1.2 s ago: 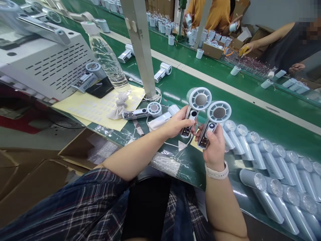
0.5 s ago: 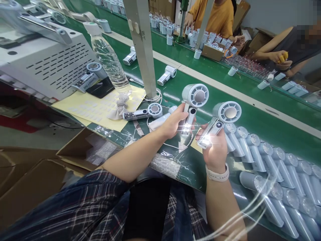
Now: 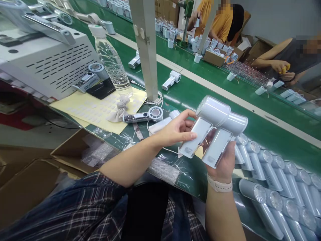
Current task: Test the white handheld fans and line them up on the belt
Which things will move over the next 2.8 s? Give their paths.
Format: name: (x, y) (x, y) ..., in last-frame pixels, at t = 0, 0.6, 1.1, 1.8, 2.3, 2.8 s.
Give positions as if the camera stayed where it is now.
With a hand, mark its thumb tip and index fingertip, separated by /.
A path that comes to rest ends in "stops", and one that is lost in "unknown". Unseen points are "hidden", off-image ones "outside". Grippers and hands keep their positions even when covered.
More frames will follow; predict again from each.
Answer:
white handheld fan: (204, 123) (195, 129) (194, 125) (203, 127) stops
white handheld fan: (225, 135) (222, 140) (225, 141) (224, 139) (219, 137) (225, 138)
left hand: (197, 136)/(197, 121) (196, 141)/(202, 135) (189, 126)/(197, 123) (197, 134)/(194, 124) (201, 129)/(192, 125) (200, 133)/(199, 125)
right hand: (235, 140)/(212, 136) (227, 141)/(213, 136) (234, 144)/(220, 138) (229, 139)/(228, 128) (219, 135)/(219, 130) (221, 141)/(228, 131)

